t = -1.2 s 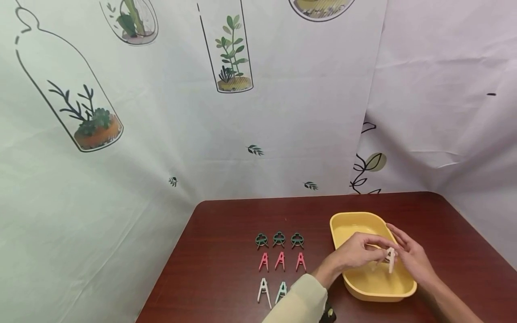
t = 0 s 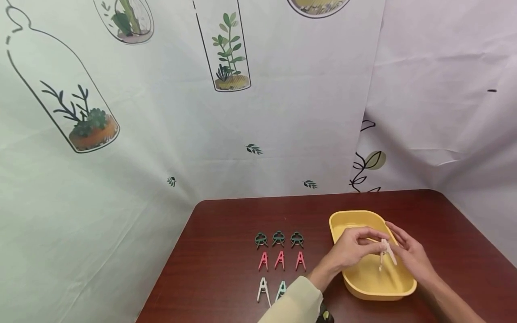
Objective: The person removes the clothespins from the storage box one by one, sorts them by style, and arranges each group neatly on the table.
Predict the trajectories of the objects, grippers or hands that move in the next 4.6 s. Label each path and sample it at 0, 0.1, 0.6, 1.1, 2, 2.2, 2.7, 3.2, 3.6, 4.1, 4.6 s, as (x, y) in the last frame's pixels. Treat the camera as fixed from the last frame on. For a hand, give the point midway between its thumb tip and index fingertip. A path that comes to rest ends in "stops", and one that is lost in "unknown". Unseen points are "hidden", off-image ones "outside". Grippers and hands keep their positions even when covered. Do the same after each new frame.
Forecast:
pale pink hooked clothespin: (386, 251) (384, 250) (362, 244) (332, 247) (307, 270) (304, 276) (305, 288) (304, 292) (301, 295) (301, 295) (305, 296)
left hand: (388, 246) (385, 245) (363, 237) (334, 239) (309, 261) (306, 268) (304, 280) (305, 285) (306, 288) (306, 288) (306, 284)

